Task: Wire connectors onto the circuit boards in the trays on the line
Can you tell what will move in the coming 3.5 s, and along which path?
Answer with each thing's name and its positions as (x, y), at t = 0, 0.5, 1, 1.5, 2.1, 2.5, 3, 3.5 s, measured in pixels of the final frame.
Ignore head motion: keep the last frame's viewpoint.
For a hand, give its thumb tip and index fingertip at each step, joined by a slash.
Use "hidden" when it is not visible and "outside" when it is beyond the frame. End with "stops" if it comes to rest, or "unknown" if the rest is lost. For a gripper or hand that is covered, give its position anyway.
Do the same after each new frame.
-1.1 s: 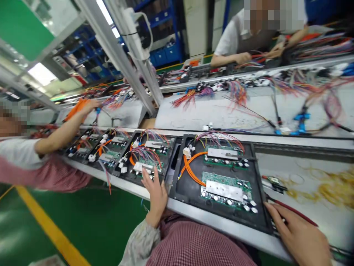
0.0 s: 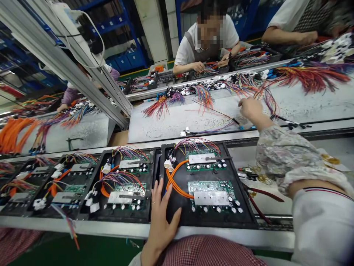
wire harness with white connector: (247, 99) (237, 121) (190, 195) (171, 186) (172, 193) (169, 193) (193, 199) (219, 205)
left hand: (175, 204)/(172, 185) (174, 199)/(176, 185) (197, 199)/(199, 195) (176, 188)/(178, 185) (175, 195)/(182, 188) (174, 194)/(179, 190) (210, 210)/(212, 199) (242, 223)/(237, 203)
right hand: (245, 100)/(247, 108) (253, 125)/(255, 125) (207, 205)/(207, 211) (203, 187)/(207, 190) (196, 187)/(195, 187) (198, 187)/(197, 187) (212, 204)/(216, 209) (232, 213)/(234, 221)

